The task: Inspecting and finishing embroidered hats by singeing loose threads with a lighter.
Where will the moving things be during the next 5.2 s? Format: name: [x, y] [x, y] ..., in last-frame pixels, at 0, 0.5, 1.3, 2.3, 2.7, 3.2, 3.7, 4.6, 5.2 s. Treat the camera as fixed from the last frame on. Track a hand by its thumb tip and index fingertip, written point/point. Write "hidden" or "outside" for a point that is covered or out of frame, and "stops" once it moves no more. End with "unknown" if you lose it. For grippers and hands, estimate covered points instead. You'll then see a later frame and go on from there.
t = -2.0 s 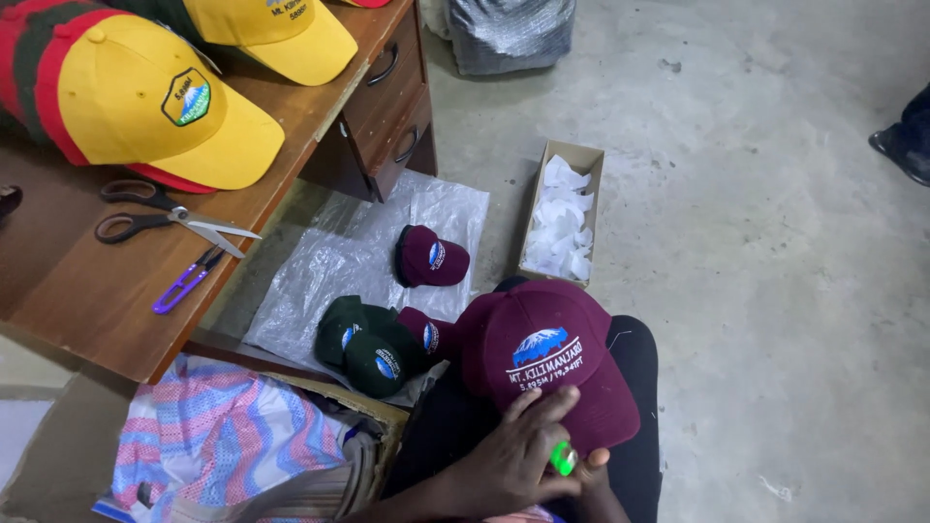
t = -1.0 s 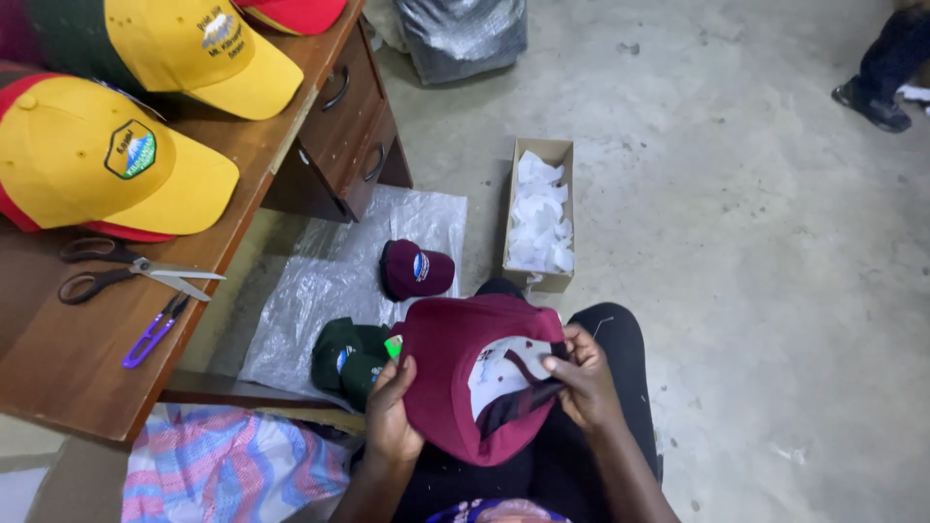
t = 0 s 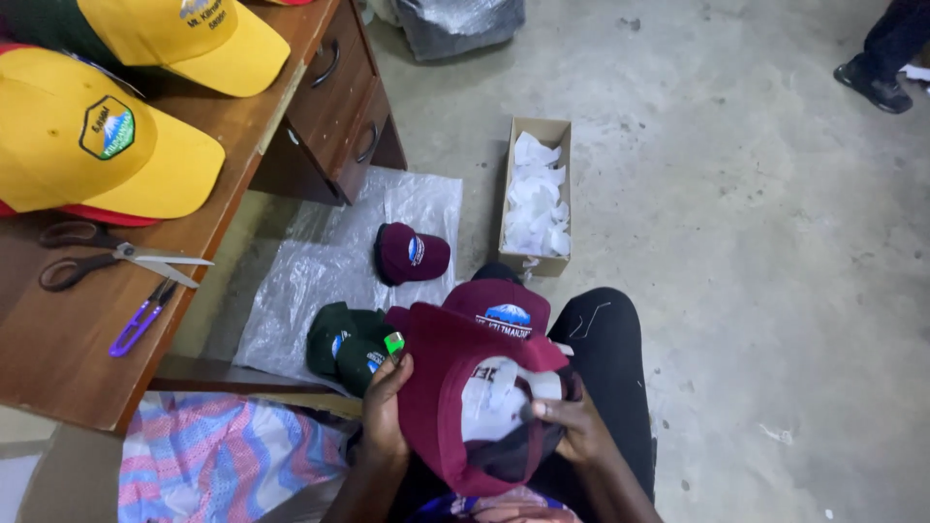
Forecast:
maroon embroidered cap: [480, 400] [478, 400] [481, 392] [485, 405] [495, 395] [497, 395] [502, 385] [516, 371] [522, 369]
green lighter: [394, 344] [373, 364] [390, 344] [188, 342] [83, 341] stops
purple thread snips: [142, 318] [142, 318] [142, 318] [142, 318] [191, 347] [491, 388] [498, 424] [490, 443] [503, 433]
left hand: [409, 363]/[418, 348] [402, 377]/[404, 360] [416, 360]/[418, 340] [129, 325]/[100, 306] [203, 363]/[195, 333] [478, 414]/[490, 377] [503, 430]/[497, 384] [504, 465]/[506, 411] [520, 450]/[518, 403]
right hand: [537, 408]/[525, 366] [539, 388]/[534, 353] [536, 424]/[518, 384] [530, 425]/[519, 397] [540, 422]/[531, 380] [556, 421]/[532, 411] [567, 395]/[538, 393] [577, 407]/[554, 396] [575, 422]/[544, 414]

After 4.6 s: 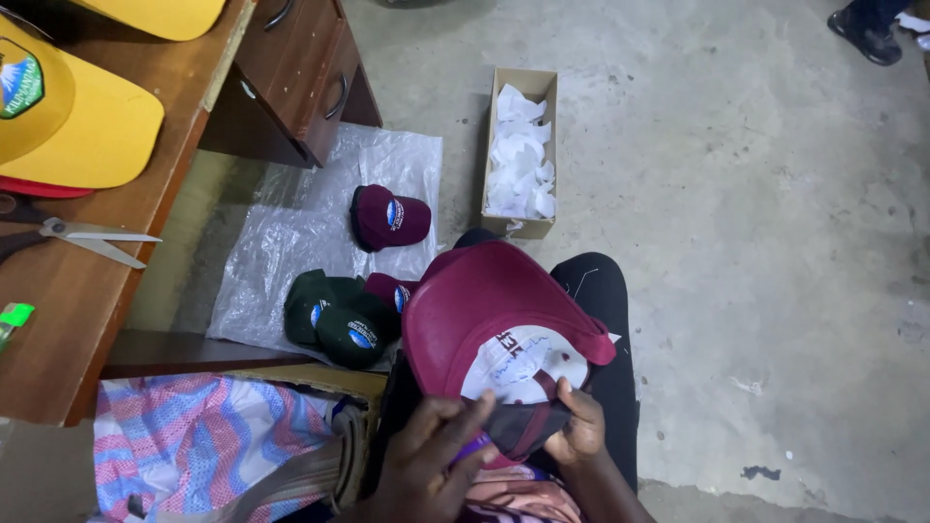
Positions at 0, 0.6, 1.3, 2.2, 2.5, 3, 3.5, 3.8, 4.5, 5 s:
maroon embroidered cap: [504, 349] [511, 346] [510, 348] [500, 417] [509, 426] [496, 408] [497, 400] [503, 386] stops
purple thread snips: [475, 445] [490, 433] [489, 434] [495, 431] [482, 366] [463, 342] [460, 334] [484, 450] [512, 410] [514, 407]
left hand: [491, 452]/[493, 398] [508, 434]/[506, 387] [509, 437]/[505, 394] [471, 429]/[509, 384] [475, 364]/[489, 334] [444, 353]/[449, 334] [453, 328]/[460, 297] [505, 410]/[513, 369] [513, 422]/[516, 383] [514, 423]/[518, 386]
right hand: [566, 385]/[543, 374] [564, 400]/[533, 392] [561, 407]/[539, 397] [532, 408]/[505, 385] [526, 388]/[500, 377] [500, 424]/[498, 373] [522, 380]/[507, 359] [534, 379]/[531, 360] [533, 383]/[534, 370] [534, 384]/[537, 372]

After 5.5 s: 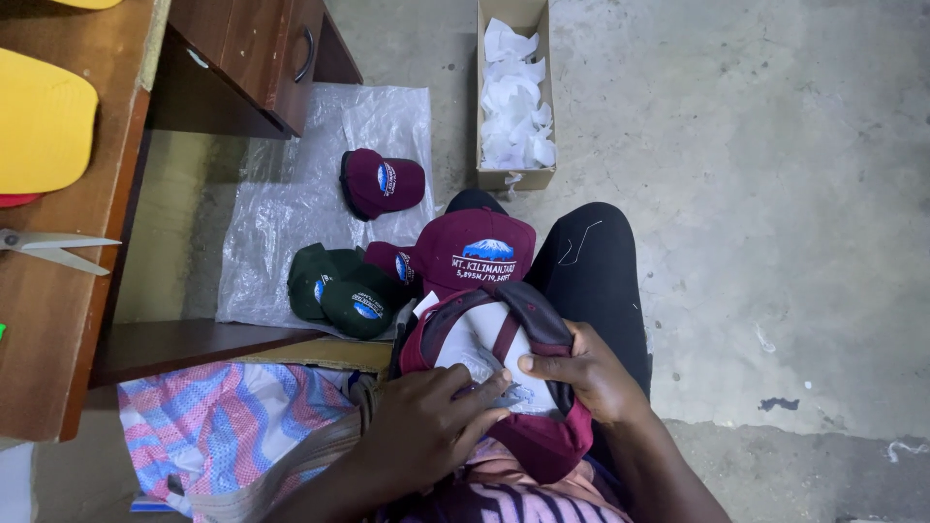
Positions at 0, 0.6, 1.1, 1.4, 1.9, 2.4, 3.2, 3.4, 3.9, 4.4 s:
left hand: [499, 414]/[506, 376] [496, 407]/[500, 365] [502, 408]/[502, 367] [499, 408]/[499, 366] [489, 400]/[499, 365] [491, 397]/[501, 368] [491, 397]/[500, 367] [497, 400]/[502, 364] [512, 409]/[508, 368] [503, 402]/[502, 365]
right hand: [527, 366]/[529, 353] [537, 369]/[523, 330] [537, 363]/[519, 334] [535, 362]/[521, 338] stops

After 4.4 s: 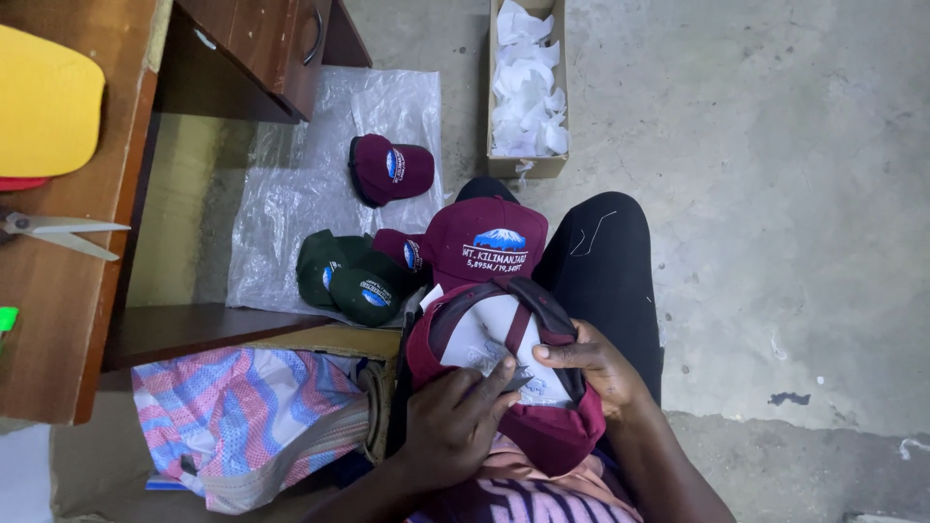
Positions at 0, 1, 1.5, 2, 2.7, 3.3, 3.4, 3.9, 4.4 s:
maroon embroidered cap: [504, 369] [495, 340] [498, 340] [495, 345] [495, 346] [496, 347] stops

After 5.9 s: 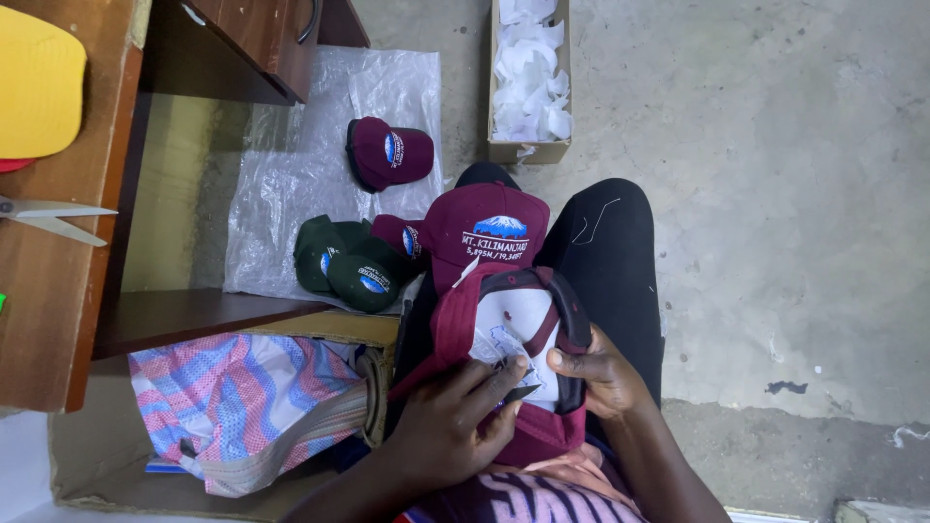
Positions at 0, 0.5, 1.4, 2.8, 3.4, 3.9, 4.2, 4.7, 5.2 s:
purple thread snips: [511, 395] [513, 392] [510, 390] [514, 387] [517, 379] [514, 380] [518, 378] [520, 374] [523, 388]

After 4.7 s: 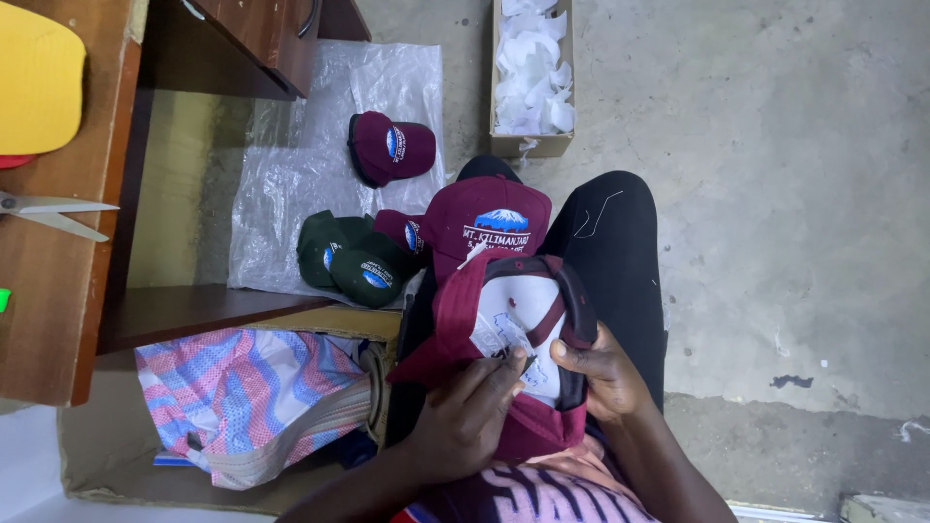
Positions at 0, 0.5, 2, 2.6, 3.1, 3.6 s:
left hand: [516, 393]/[518, 348] [523, 398]/[520, 353] [523, 410]/[522, 357] [520, 402]/[523, 357] [527, 416]/[519, 364] [517, 401]/[522, 360]
right hand: [555, 350]/[537, 317] [557, 353]/[547, 328] stops

